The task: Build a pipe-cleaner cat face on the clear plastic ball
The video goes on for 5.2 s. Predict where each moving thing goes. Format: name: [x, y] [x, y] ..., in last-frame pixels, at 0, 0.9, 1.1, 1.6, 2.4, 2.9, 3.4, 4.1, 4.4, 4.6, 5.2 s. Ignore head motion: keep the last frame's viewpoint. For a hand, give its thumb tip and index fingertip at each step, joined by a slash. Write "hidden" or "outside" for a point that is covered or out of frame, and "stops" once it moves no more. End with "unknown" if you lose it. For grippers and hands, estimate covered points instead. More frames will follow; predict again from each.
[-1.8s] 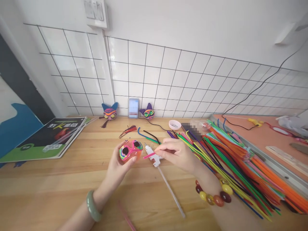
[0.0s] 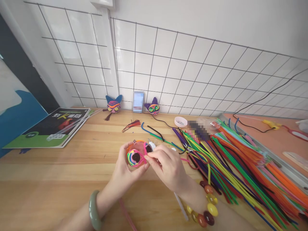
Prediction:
clear plastic ball with pipe-cleaner cat face: [139, 154] [136, 153] [136, 153] [137, 154] [136, 153] [137, 153] [138, 153] [138, 153] [133, 148] stops
pink pipe cleaner: [184, 160] [145, 156] [144, 156] [145, 156] [145, 156] [145, 156] [145, 158] [146, 159] [153, 177] [193, 176] [176, 177]
left hand: [147, 163]/[134, 144] [142, 159]/[133, 144] [142, 158]/[132, 144] [144, 158]/[133, 143] [144, 157]/[133, 143] [143, 158]/[133, 142] [145, 159]/[135, 143] [146, 160]/[135, 143] [139, 152]/[129, 140] [137, 151]/[128, 140] [134, 147]/[127, 139]
right hand: [149, 157]/[149, 159] [151, 157]/[147, 156] [151, 159]/[145, 155] [150, 158]/[145, 156] [149, 160]/[146, 159] [150, 159]/[146, 158] [151, 159]/[145, 158] [152, 159]/[147, 159] [156, 172]/[157, 180] [164, 192]/[167, 203] [148, 198]/[150, 204]

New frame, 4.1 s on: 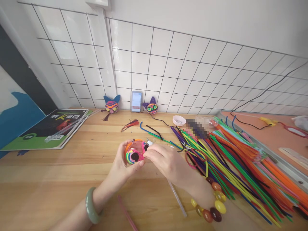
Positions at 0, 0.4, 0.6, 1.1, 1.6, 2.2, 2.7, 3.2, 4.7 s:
clear plastic ball with pipe-cleaner cat face: [136, 152] [131, 147] [130, 147] [129, 147] [128, 147] [132, 150] [133, 150] [130, 149] [135, 151]
pink pipe cleaner: [143, 157] [151, 176] [190, 173] [174, 174] [175, 177] [197, 172] [199, 171] hidden hidden
left hand: [143, 159]/[133, 142] [137, 151]/[127, 140] [135, 150]/[126, 139] [132, 146]/[125, 139] [131, 146]/[125, 139] [135, 149]/[129, 140] [137, 151]/[130, 141] [136, 148]/[127, 140] [141, 156]/[133, 142]
right hand: [150, 157]/[144, 157] [154, 170]/[155, 178] [162, 189]/[165, 200] [147, 196]/[149, 201] [146, 197]/[146, 201] [149, 171]/[151, 179] [157, 169]/[161, 176] [195, 134]/[194, 140] [179, 136]/[175, 138]

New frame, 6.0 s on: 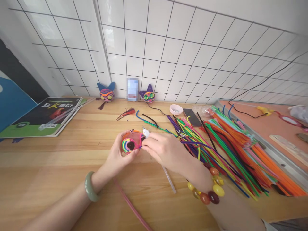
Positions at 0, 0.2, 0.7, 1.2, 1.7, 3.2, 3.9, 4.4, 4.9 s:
clear plastic ball with pipe-cleaner cat face: [132, 141] [133, 142] [127, 137] [127, 137] [124, 133] stops
purple pipe cleaner: [185, 142] [185, 143] [188, 143] [188, 142] [188, 142] [176, 138] [181, 140] [137, 146] [140, 149]
left hand: [138, 148]/[131, 132] [139, 149]/[132, 132] [132, 143]/[127, 129] [132, 144]/[126, 126] [125, 139]/[124, 123] [144, 162]/[143, 165] [140, 150]/[137, 155] [136, 144]/[134, 152] [140, 150]/[138, 153]
right hand: [145, 147]/[144, 148] [147, 147]/[144, 149] [151, 144]/[151, 148] [153, 146]/[155, 151] [151, 147]/[154, 152] [145, 158]/[145, 162] [145, 148]/[146, 151] [141, 147]/[141, 152] [145, 147]/[145, 152]

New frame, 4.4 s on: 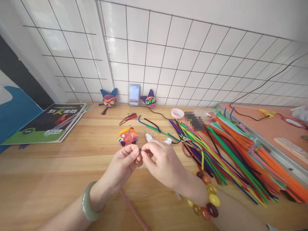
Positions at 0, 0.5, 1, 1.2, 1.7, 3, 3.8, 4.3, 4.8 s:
purple pipe cleaner: [141, 151] [144, 153] [142, 152] [142, 150] [151, 161] [168, 189] [143, 157] [167, 187] [165, 190]
left hand: [139, 149]/[138, 157] [144, 155]/[142, 158] [143, 152]/[142, 157] [143, 151]/[142, 155] [152, 159]/[149, 167] [136, 150]/[137, 156] [142, 154]/[138, 163] [136, 148]/[136, 155] [135, 148]/[136, 155]
right hand: [145, 151]/[145, 157] [149, 152]/[149, 157] [147, 151]/[147, 155] [146, 149]/[144, 154] [158, 157]/[157, 162] [142, 151]/[140, 154] [151, 153]/[149, 157] [141, 151]/[138, 151] [141, 152]/[139, 156]

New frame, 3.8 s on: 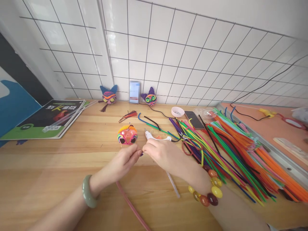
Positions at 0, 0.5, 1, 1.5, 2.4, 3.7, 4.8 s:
purple pipe cleaner: [142, 154] [166, 185] [164, 187] [143, 155] [143, 155] [144, 151] [139, 147]
left hand: [142, 152]/[137, 160] [135, 145]/[135, 152] [134, 145]/[135, 152] [142, 148]/[140, 158] [146, 156]/[145, 163] [141, 147]/[142, 157] [139, 146]/[138, 154]
right hand: [151, 151]/[148, 154] [141, 149]/[138, 149] [140, 150]/[138, 153] [148, 152]/[146, 157] [147, 154]/[148, 159] [147, 150]/[147, 152] [143, 148]/[139, 148]

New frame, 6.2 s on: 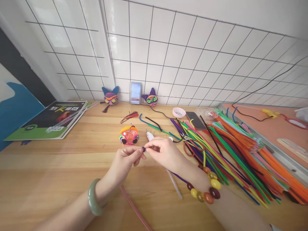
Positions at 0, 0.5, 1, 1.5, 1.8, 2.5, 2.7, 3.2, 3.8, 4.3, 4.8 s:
purple pipe cleaner: [176, 175] [161, 175] [178, 172] [145, 151] [167, 183] [153, 183] [154, 183] [182, 176] [175, 178] [175, 187] [145, 152]
left hand: [144, 149]/[145, 159] [140, 147]/[142, 155] [147, 151]/[149, 160] [145, 151]/[146, 157] [141, 147]/[142, 154] [139, 146]/[135, 156] [139, 146]/[137, 155] [147, 156]/[146, 163] [140, 147]/[140, 155] [141, 147]/[142, 154] [143, 147]/[147, 159]
right hand: [149, 149]/[144, 151] [143, 149]/[138, 150] [152, 151]/[146, 154] [152, 150]/[147, 153] [146, 149]/[141, 151] [142, 150]/[137, 149] [143, 150]/[139, 147] [152, 157]/[147, 158] [145, 150]/[142, 150] [144, 149]/[142, 155] [149, 152]/[146, 154]

